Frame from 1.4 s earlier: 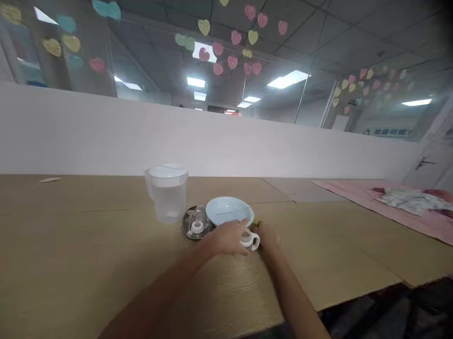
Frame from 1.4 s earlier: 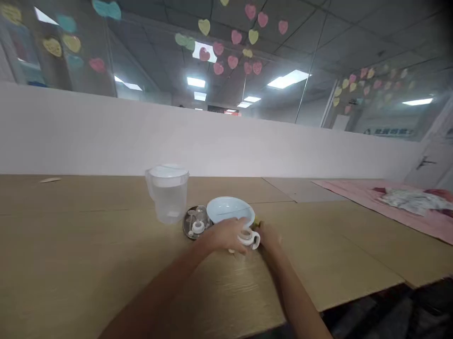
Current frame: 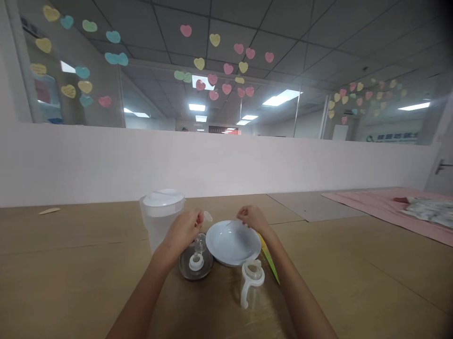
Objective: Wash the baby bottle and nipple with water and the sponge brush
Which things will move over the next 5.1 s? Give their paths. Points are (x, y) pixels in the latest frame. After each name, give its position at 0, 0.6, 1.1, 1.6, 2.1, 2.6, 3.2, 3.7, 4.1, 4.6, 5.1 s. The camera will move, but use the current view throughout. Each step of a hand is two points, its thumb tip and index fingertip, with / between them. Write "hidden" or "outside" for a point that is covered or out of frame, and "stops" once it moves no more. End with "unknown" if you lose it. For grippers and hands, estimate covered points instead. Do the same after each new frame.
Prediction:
bottle straw with round disc and weighted ball: (205, 219) (231, 209) (231, 205) (230, 214) (233, 218) (235, 214) (245, 210) (234, 215) (227, 215) stops
thin wire straw brush: (232, 224) (259, 175) (258, 170) (237, 186) (207, 206) (225, 204) (248, 201) (242, 221) (241, 225) (235, 235) (235, 235)
left hand: (199, 225)/(202, 227) (230, 208)/(230, 209) (230, 207)/(232, 209) (232, 214)/(236, 217) (236, 219)/(239, 228) (239, 210)/(246, 216) (243, 214)/(251, 213) (234, 212)/(239, 214) (226, 215)/(231, 215) (228, 218)/(232, 218) (231, 216)/(224, 212)
right hand: (239, 218)/(238, 219) (242, 191)/(245, 184) (241, 191)/(242, 191) (234, 196)/(231, 197) (254, 184)/(254, 210) (240, 188)/(242, 212) (274, 185)/(269, 211) (390, 186)/(358, 229) (258, 197)/(257, 206) (248, 210)/(246, 209) (227, 219)/(223, 219)

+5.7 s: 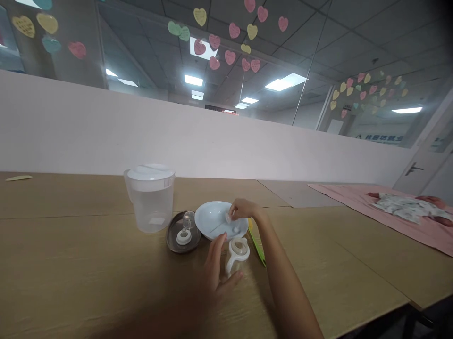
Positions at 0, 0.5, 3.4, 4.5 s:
bottle straw with round disc and weighted ball: (231, 219) (225, 210) hidden hidden
bottle nipple with white collar: (184, 236) (184, 236) (198, 206) (198, 197)
left hand: (237, 271)/(227, 235) (237, 273)/(234, 240) (205, 219)/(185, 192) (205, 208)/(200, 189)
right hand: (234, 220)/(229, 221) (222, 210)/(219, 211) (203, 196)/(204, 204) (207, 181)/(209, 191)

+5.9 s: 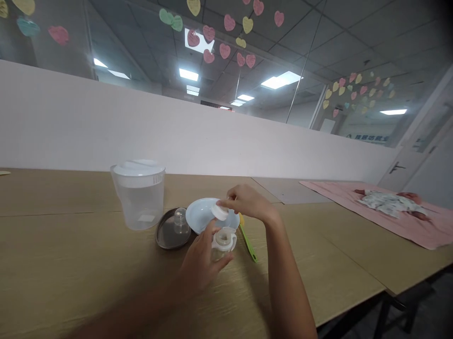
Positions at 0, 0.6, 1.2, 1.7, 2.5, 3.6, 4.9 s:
bottle nipple with white collar: (220, 211) (227, 229) (223, 234) (225, 233) (227, 237) (226, 237) (223, 239)
left hand: (230, 252)/(220, 221) (224, 252)/(216, 228) (224, 252)/(220, 230) stops
right hand: (221, 203)/(232, 209) (233, 227)/(229, 226) (227, 227)/(221, 231) (235, 225)/(216, 229) (237, 223)/(209, 222) (236, 224)/(214, 229) (239, 226)/(209, 232)

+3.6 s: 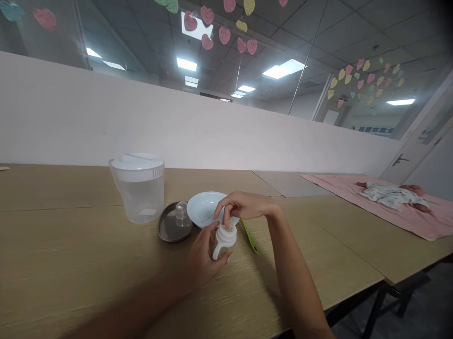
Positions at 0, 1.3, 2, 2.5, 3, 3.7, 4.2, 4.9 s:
right hand: (237, 217)/(215, 222) (240, 219)/(210, 225) (238, 219)/(204, 225) (229, 230)/(213, 219) (228, 224)/(217, 223) (213, 221)/(219, 222) (223, 231)/(221, 226) (221, 237)/(223, 224)

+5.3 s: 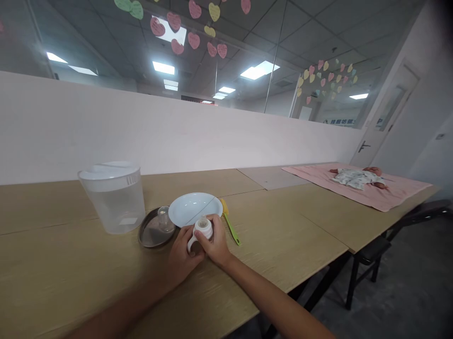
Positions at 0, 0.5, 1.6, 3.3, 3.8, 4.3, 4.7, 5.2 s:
clear plastic bottle cap: (165, 219) (165, 219) hidden (200, 225) stops
left hand: (201, 246)/(205, 227) (190, 239)/(190, 213) unknown

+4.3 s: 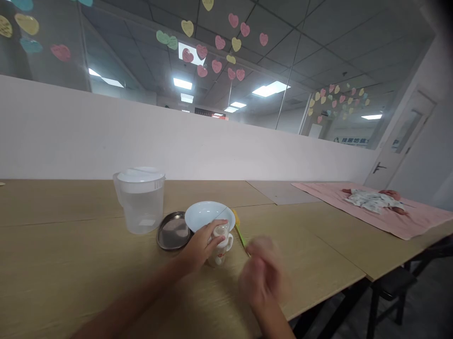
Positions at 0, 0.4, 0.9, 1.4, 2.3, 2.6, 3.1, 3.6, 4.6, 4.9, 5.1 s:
clear plastic bottle cap: (221, 230) (221, 230) (221, 231) (221, 231) (223, 231) (224, 232) (226, 233) (242, 216) (223, 223) stops
left hand: (224, 235)/(227, 224) (223, 232)/(227, 222) (223, 232)/(228, 221) (221, 249)/(211, 223) (221, 256)/(215, 227) stops
right hand: (243, 246)/(238, 242) (223, 231)/(223, 219) (222, 232)/(224, 220) (222, 237)/(226, 219) (222, 235)/(223, 221) (221, 237)/(225, 221) (222, 240)/(235, 221) (238, 223)/(245, 211) (230, 224)/(219, 219) (230, 224)/(217, 222) (232, 224)/(221, 222)

